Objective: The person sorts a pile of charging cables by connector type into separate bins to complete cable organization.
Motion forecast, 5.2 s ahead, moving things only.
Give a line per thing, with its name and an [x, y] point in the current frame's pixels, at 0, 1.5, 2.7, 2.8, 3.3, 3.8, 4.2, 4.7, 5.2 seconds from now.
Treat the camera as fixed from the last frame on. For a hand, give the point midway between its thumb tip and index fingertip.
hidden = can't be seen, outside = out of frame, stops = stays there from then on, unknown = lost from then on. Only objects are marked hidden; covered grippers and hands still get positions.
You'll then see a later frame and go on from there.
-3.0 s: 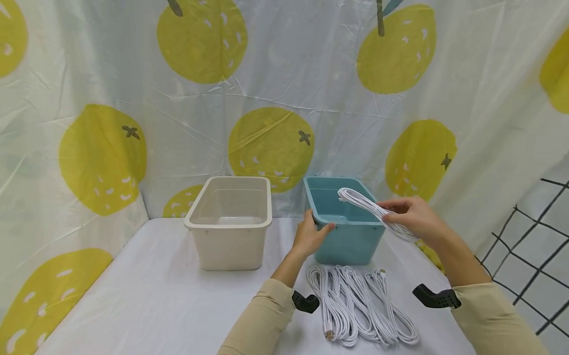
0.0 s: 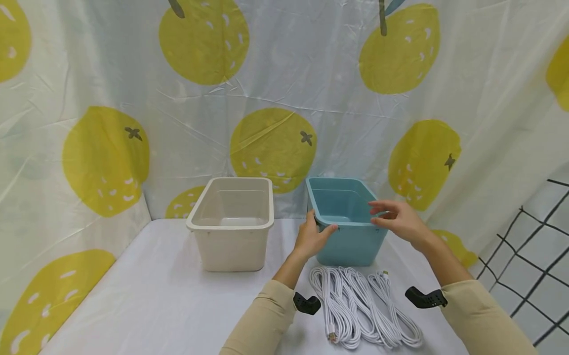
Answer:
coiled white charging cable: [392, 310] [392, 310] [397, 305] [398, 304] [400, 295] [408, 275] [406, 246] [388, 219] [376, 205]
right hand: [376, 213] [397, 276] [396, 300] [396, 299] [398, 291] [404, 272] [400, 245] [386, 218] [375, 204]

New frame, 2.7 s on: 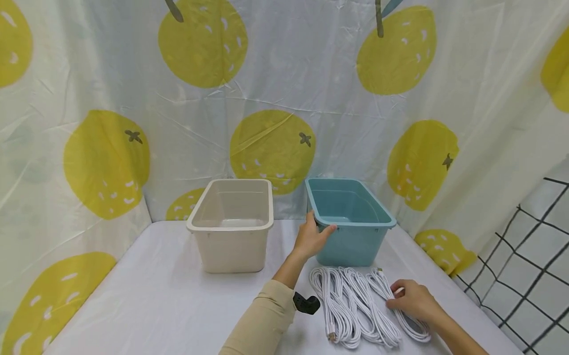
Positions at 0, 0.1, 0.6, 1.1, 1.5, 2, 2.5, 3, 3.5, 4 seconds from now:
coiled white charging cable: [397, 305] [397, 303] [399, 294] [407, 275] [404, 245] [387, 218] [374, 205] [361, 195] hidden hidden
right hand: [395, 300] [396, 298] [398, 291] [403, 272] [398, 245] [384, 217] [373, 204] [361, 193] [360, 191] [359, 197]

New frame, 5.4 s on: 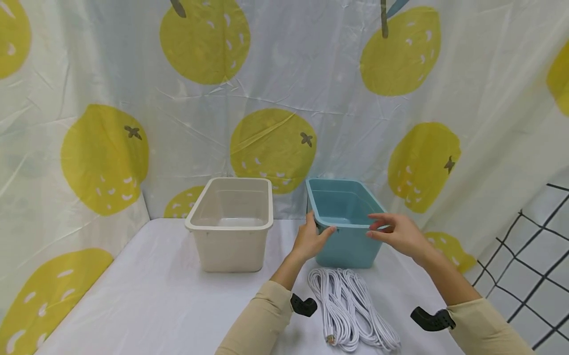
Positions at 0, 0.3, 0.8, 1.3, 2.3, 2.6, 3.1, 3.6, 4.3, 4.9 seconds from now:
coiled white charging cable: [370, 309] [370, 309] [370, 309] [370, 309] [371, 309] [375, 303] [379, 290] [386, 277] [395, 255] [387, 224]
right hand: [374, 225] [379, 244] [373, 270] [372, 282] [369, 296] [371, 291] [376, 283] [380, 271] [390, 249] [383, 221]

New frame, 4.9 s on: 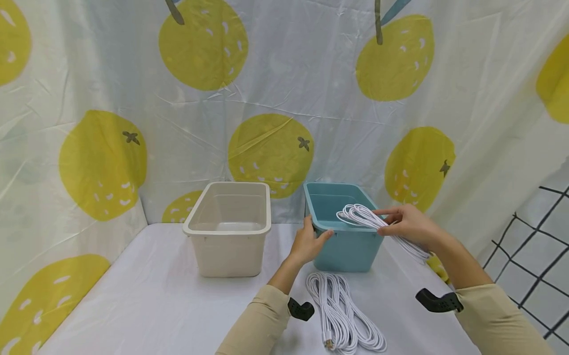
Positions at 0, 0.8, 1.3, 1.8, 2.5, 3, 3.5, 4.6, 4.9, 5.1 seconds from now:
coiled white charging cable: [384, 227] [363, 202] hidden hidden hidden hidden hidden hidden hidden hidden
right hand: [380, 224] [362, 198] [355, 193] [358, 198] [361, 203] [369, 219] [370, 231] [365, 288] [362, 301] [360, 310]

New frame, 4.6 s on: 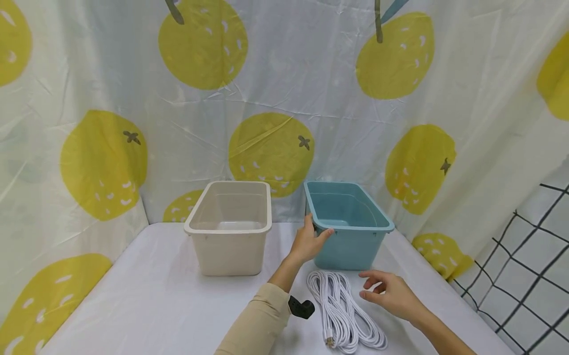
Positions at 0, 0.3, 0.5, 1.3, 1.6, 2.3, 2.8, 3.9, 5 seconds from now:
coiled white charging cable: [356, 311] [356, 311] [356, 311] [358, 310] [359, 309] [366, 290] [374, 272] [373, 215] hidden
right hand: [366, 287] [363, 300] [361, 309] [360, 311] [359, 309] [371, 293] [379, 276] [378, 218] [359, 198]

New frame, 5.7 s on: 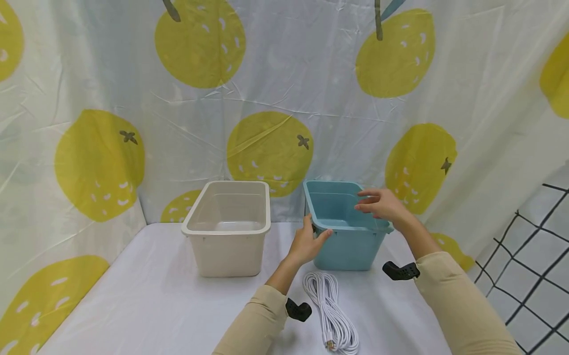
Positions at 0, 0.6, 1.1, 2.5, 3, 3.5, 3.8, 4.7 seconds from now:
coiled white charging cable: [336, 312] [336, 312] [336, 312] [336, 311] [346, 298] [354, 284] [359, 275] [368, 214]
right hand: [362, 201] [363, 217] [360, 250] [349, 322] [357, 302] [367, 289] [374, 279] [382, 217]

